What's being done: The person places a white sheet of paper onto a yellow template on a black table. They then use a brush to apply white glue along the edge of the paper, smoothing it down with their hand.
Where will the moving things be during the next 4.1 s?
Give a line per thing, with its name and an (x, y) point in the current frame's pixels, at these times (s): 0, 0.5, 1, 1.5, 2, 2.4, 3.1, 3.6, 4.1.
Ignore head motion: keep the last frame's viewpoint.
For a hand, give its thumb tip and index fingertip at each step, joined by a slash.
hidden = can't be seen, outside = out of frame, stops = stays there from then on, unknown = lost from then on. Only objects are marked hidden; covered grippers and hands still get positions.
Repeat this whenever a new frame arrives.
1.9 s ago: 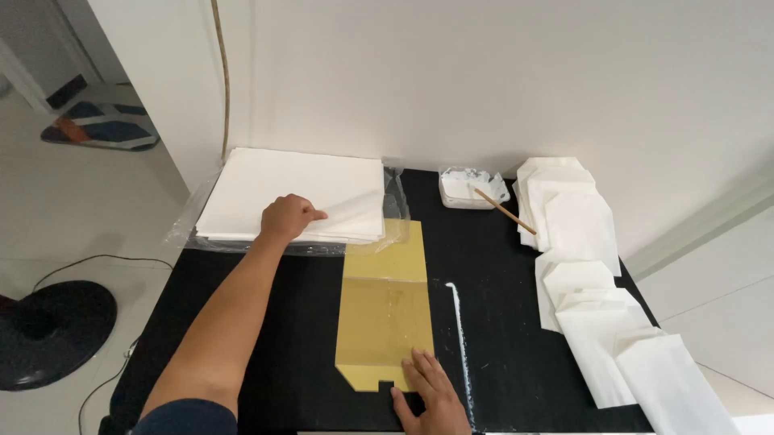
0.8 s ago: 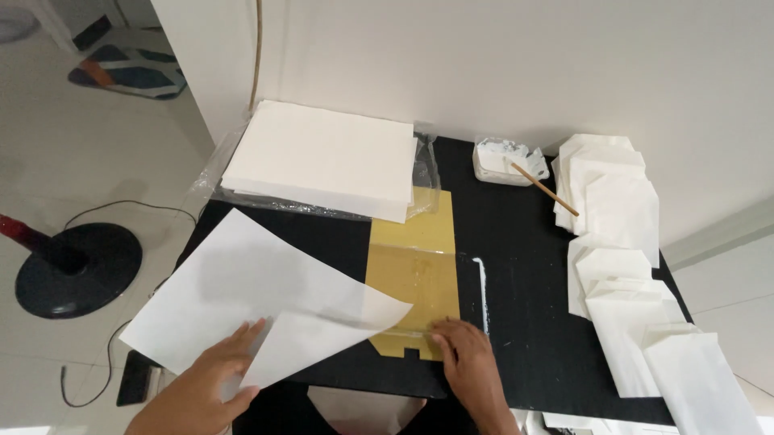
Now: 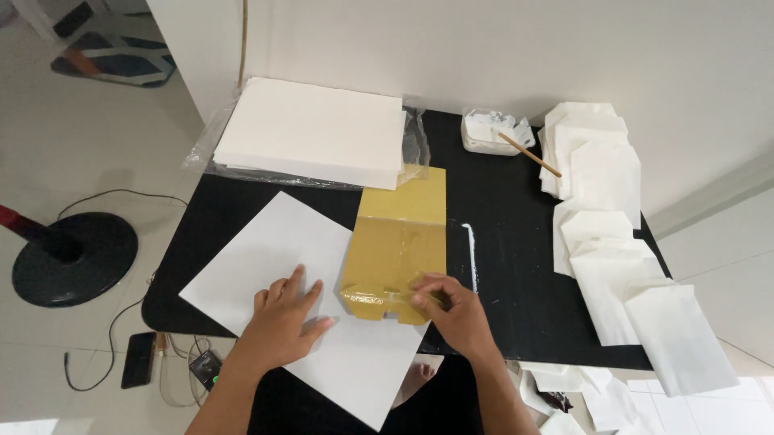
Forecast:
white sheet of paper: (317, 308) (337, 289) (347, 280) stops
left hand: (330, 321)/(321, 286) (335, 308)/(334, 261) (343, 312)/(339, 254) (354, 310)/(341, 251) stops
right hand: (416, 299)/(417, 298) (417, 301)/(414, 292) (428, 304)/(427, 292) (427, 303)/(426, 287) (424, 304)/(422, 302) (424, 305)/(423, 304) (420, 305)/(411, 298) (428, 304)/(419, 282) (426, 304)/(414, 295)

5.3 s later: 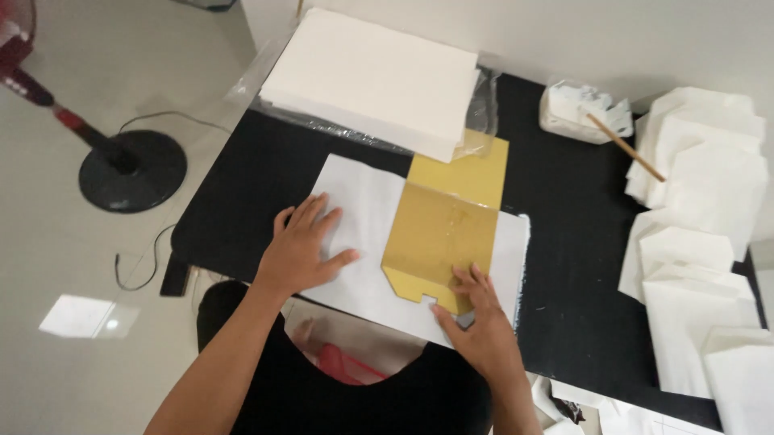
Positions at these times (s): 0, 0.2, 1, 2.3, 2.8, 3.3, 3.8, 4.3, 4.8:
left hand: (355, 253)/(338, 212) (346, 248)/(338, 211) (323, 243)/(331, 216) (318, 239)/(324, 199) (323, 241)/(328, 206) (326, 245)/(333, 217) (335, 253)/(339, 221) (340, 258)/(340, 229) (338, 259)/(337, 228)

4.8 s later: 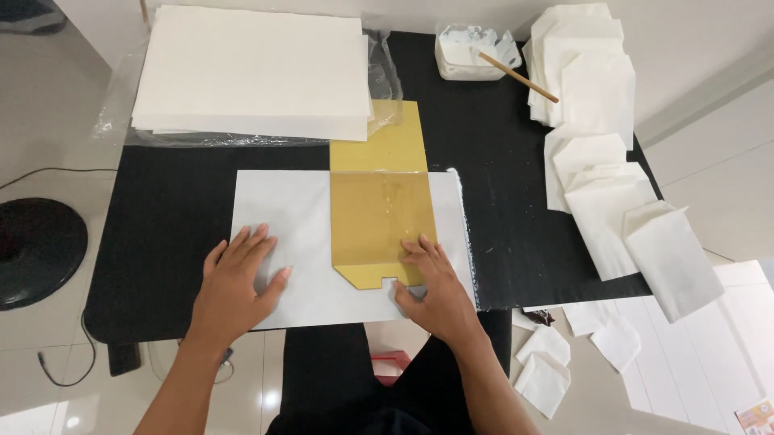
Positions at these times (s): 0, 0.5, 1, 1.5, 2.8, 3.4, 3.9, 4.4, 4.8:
white sheet of paper: (322, 247) (322, 247) (322, 247) (322, 247) (322, 244) (384, 245) stops
left hand: (286, 273)/(275, 242) (285, 273)/(274, 238) (285, 271)/(273, 237) (285, 271)/(273, 236) (301, 212)/(276, 201) (379, 222)/(349, 190) (383, 227)/(358, 193) (377, 224)/(361, 193) (383, 229)/(365, 196)
right hand: (395, 287)/(400, 263) (397, 284)/(396, 260) (398, 279)/(392, 258) (395, 280)/(391, 258) (396, 279)/(405, 240) (431, 258)/(431, 236) (423, 285)/(421, 248) (425, 285)/(426, 242) (425, 282)/(419, 249)

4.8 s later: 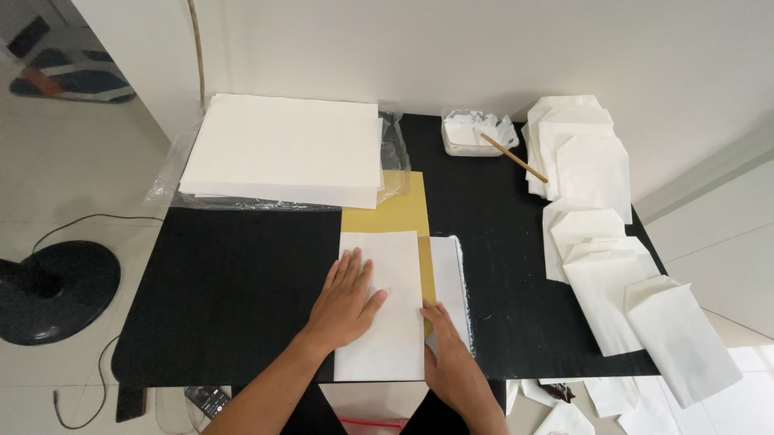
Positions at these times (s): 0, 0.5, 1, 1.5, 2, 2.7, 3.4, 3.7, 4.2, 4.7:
white sheet of paper: (392, 307) (395, 307) (398, 307) (398, 301) (393, 300) (384, 305) (398, 303) (396, 304) (392, 303) (387, 323)
left hand: (385, 292)/(371, 259) (389, 299)/(372, 260) (392, 301)/(372, 258) (394, 303)/(374, 258) (389, 307)/(372, 267) (344, 411)/(343, 358) (391, 330)/(384, 256) (391, 339)/(384, 255) (397, 314)/(383, 256) (428, 300)/(415, 247)
right hand: (423, 346)/(418, 312) (423, 348)/(423, 311) (429, 343)/(425, 321) (429, 333)/(430, 306) (388, 336)/(395, 298) (395, 328)/(399, 294) (419, 295)/(422, 264) (414, 263)/(430, 223) (435, 262)/(442, 228) (425, 257)/(437, 232)

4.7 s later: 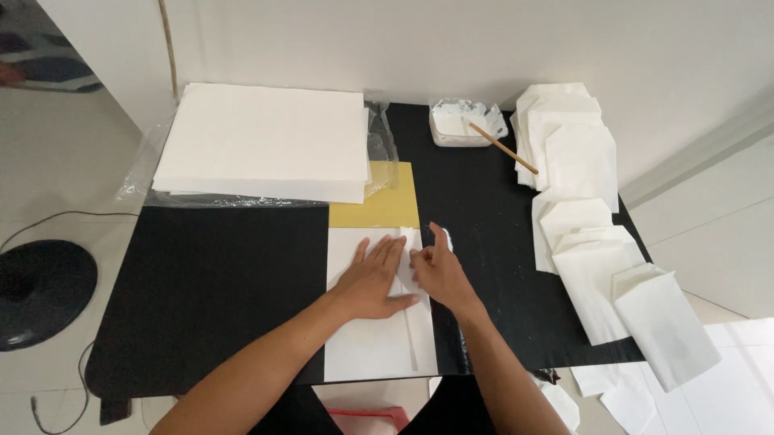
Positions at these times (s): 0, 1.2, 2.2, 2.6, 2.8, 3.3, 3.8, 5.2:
white sheet of paper: (379, 321) (378, 311) (381, 319) (379, 324) (379, 325) (378, 323) (379, 314) (399, 303)
left hand: (420, 298)/(406, 244) (417, 293)/(415, 235) (419, 294)/(411, 255) (418, 314)/(408, 255) (417, 315)/(407, 253) (413, 323)/(408, 253) (400, 298)/(404, 245) (393, 301)/(427, 258)
right hand: (416, 253)/(428, 227) (432, 347)/(427, 313) (431, 318)/(417, 293) (428, 260)/(419, 245) (421, 251)/(418, 231) (427, 354)/(443, 296) (418, 368)/(449, 318) (515, 140)/(511, 139)

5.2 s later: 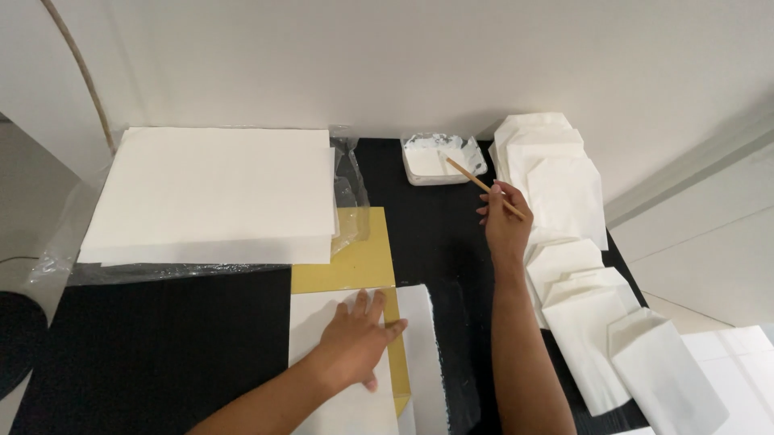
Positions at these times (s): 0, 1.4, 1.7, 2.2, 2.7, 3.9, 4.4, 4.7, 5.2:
wooden glue brush: (481, 185) (534, 198) (562, 212) (524, 231) (512, 229) (502, 224) (533, 277) (513, 313) (524, 312)
left hand: (367, 383)/(405, 324) (373, 385)/(410, 323) (370, 387)/(413, 323) (375, 386)/(418, 323) (373, 390)/(417, 323) (376, 390)/(417, 323) (372, 393)/(410, 314) (370, 400)/(405, 310) (376, 404)/(408, 308)
right hand: (496, 187)/(492, 183) (583, 205)/(562, 209) (628, 214)/(595, 217) (551, 214)/(536, 215) (520, 217)/(506, 211) (497, 225)/(483, 206) (492, 272)/(494, 249) (485, 300)/(473, 300) (493, 297)/(480, 302)

